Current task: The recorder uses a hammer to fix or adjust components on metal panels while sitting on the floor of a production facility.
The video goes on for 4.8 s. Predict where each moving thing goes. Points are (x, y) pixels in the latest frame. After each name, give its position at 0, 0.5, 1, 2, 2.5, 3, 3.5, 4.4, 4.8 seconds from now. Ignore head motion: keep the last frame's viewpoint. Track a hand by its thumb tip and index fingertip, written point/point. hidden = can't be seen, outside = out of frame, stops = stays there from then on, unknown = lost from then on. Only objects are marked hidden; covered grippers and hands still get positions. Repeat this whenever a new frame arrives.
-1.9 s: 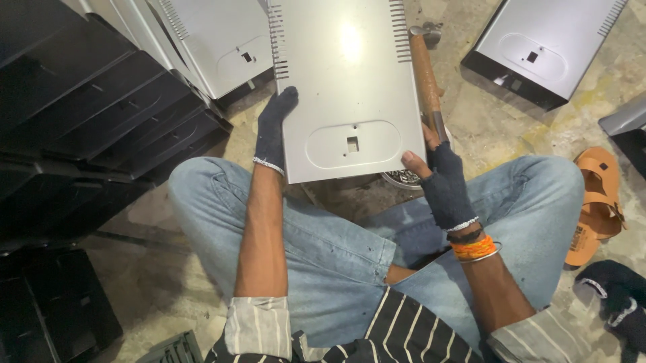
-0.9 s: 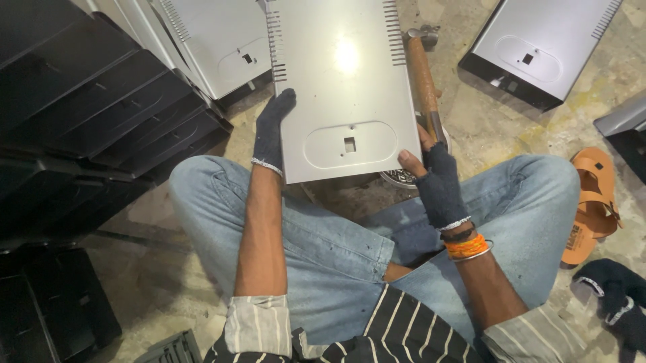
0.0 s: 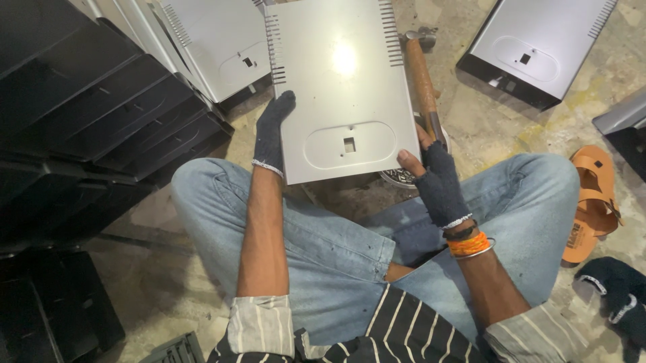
wooden-handled hammer: (422, 84) (422, 84) (424, 85) (474, 86) (411, 189) (400, 194) (404, 189) (407, 188) (400, 181)
right hand: (401, 153)/(408, 123) (402, 153)/(410, 125) (428, 96)/(444, 83) (452, 99)/(452, 95) (388, 202)/(401, 186) (382, 194)/(396, 191) (383, 192)/(400, 187) (387, 184)/(402, 182) (380, 180)/(398, 186)

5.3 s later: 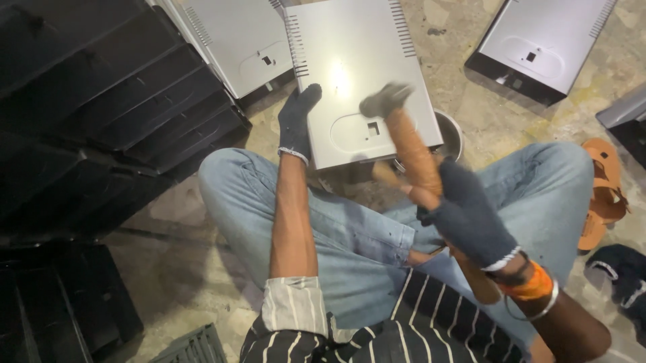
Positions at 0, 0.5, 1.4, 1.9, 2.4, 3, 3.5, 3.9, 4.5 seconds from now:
wooden-handled hammer: (424, 179) (586, 106) (427, 163) (490, 111) (464, 155) (448, 144) (435, 73) (434, 82) (434, 82)
silver vented metal panel: (359, 79) (359, 81) (361, 80) (358, 85) (360, 78) (362, 76) (367, 86) (371, 84) outside
left hand: (314, 88)/(316, 79) (315, 92)/(317, 83) (316, 92)/(318, 83) (316, 91)/(317, 81) (316, 92)/(316, 82) (317, 93)/(318, 83) (321, 96)/(323, 85) (321, 94)/(326, 86) (342, 92)/(335, 67)
right hand: (407, 189)/(416, 180) (437, 165)/(450, 151) (408, 187)/(428, 172) (448, 148)/(481, 152) (443, 165)/(466, 157) (422, 158)/(441, 155) (435, 95)/(449, 77) (439, 103)/(433, 115) (402, 20)/(390, 24)

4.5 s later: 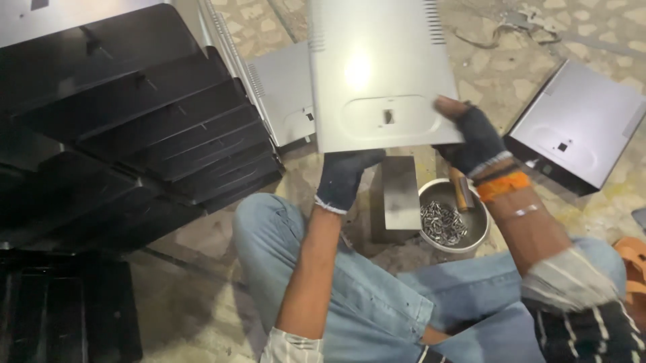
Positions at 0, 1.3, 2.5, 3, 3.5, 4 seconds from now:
silver vented metal panel: (384, 55) (311, 78) (300, 82) stops
left hand: (378, 156)/(374, 133) (340, 125)/(339, 124) (383, 169)/(385, 162) (378, 170)/(379, 161) stops
right hand: (443, 100)/(431, 101) (413, 121)/(415, 115) (436, 225)/(435, 224) (448, 214)/(449, 210) (412, 230)/(407, 218) (417, 237)/(407, 216)

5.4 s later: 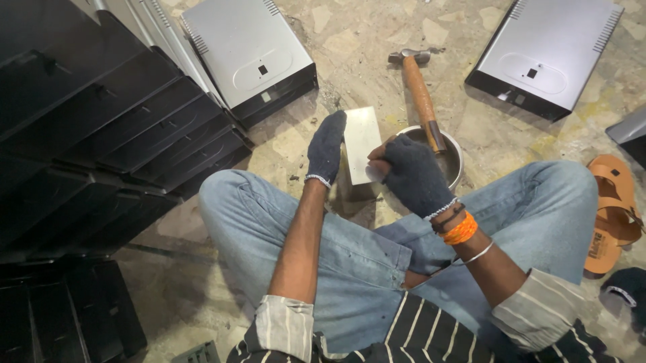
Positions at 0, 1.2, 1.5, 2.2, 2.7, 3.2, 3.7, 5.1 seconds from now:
silver vented metal panel: (548, 48) (548, 48) (548, 48) (548, 48) (548, 48) (555, 51) (560, 72) (357, 87)
left hand: (337, 129)/(341, 116) (339, 124)/(343, 113) (340, 125)/(344, 112) (342, 124)/(346, 112) (363, 89)/(361, 76) (499, 145)/(502, 139) (523, 103)/(545, 111) (315, 108)/(315, 92)
right hand: (374, 166)/(374, 160) (383, 158)/(388, 128) (375, 142)/(381, 128) (369, 143)/(371, 140) (477, 115)/(482, 115) (526, 96)/(537, 73) (548, 122)/(546, 114) (413, 145)/(425, 103)

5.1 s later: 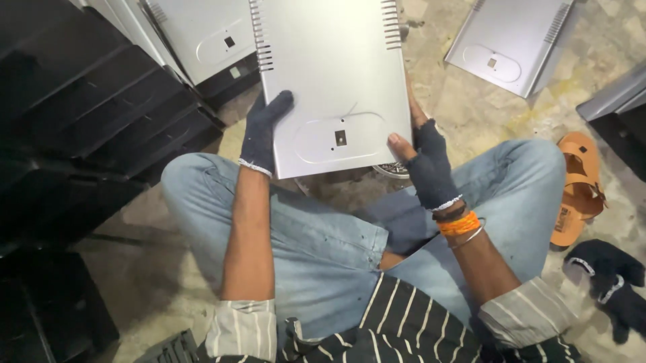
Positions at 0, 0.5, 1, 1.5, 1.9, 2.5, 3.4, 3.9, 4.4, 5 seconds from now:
wooden-handled hammer: (410, 86) (410, 86) (410, 86) (410, 86) (410, 86) (410, 86) (412, 75) (432, 102) (402, 161) (402, 187)
silver vented metal panel: (333, 73) (333, 82) (333, 84) (334, 83) (332, 81) (336, 80) (341, 83) (332, 86) stops
left hand: (288, 96)/(289, 78) (289, 102)/(290, 85) (289, 102)/(289, 83) (288, 102)/(290, 87) (287, 100)/(291, 87) (290, 102)/(293, 91) (295, 104)/(298, 94) stops
right hand: (392, 138)/(407, 93) (388, 149)/(407, 103) (389, 149)/(408, 105) (388, 147)/(408, 105) (387, 144)/(405, 101) (390, 145)/(405, 104) (395, 83)/(409, 76) (422, 144)/(419, 120) (383, 170)/(407, 161) (392, 199)/(405, 190)

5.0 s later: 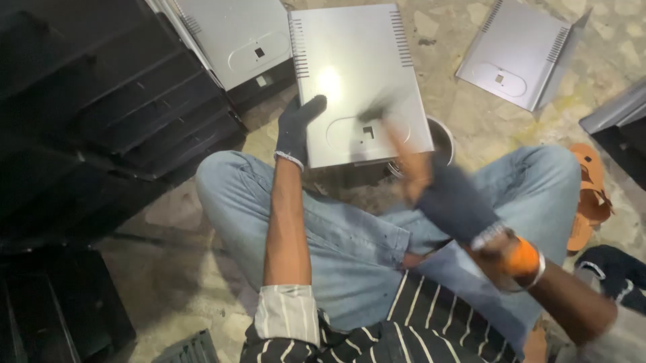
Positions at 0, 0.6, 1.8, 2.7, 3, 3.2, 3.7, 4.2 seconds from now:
wooden-handled hammer: (422, 179) (456, 154) (427, 160) (460, 88) (434, 89) (436, 87) (448, 71) (448, 71)
silver vented metal panel: (356, 84) (350, 81) (356, 81) (358, 82) (360, 85) (362, 84) (362, 71) (330, 40)
left hand: (319, 99)/(321, 89) (317, 97)/(317, 88) (321, 99)/(322, 88) (322, 99)/(321, 88) (322, 103)/(320, 92) (323, 103)/(322, 92) (311, 99)/(314, 89) (283, 99)/(302, 87)
right hand: (413, 190)/(423, 183) (418, 183)/(425, 169) (414, 154)/(436, 151) (437, 89)/(447, 79) (426, 111)/(442, 92) (432, 114)/(445, 100) (425, 95)/(422, 79) (404, 111)/(353, 96)

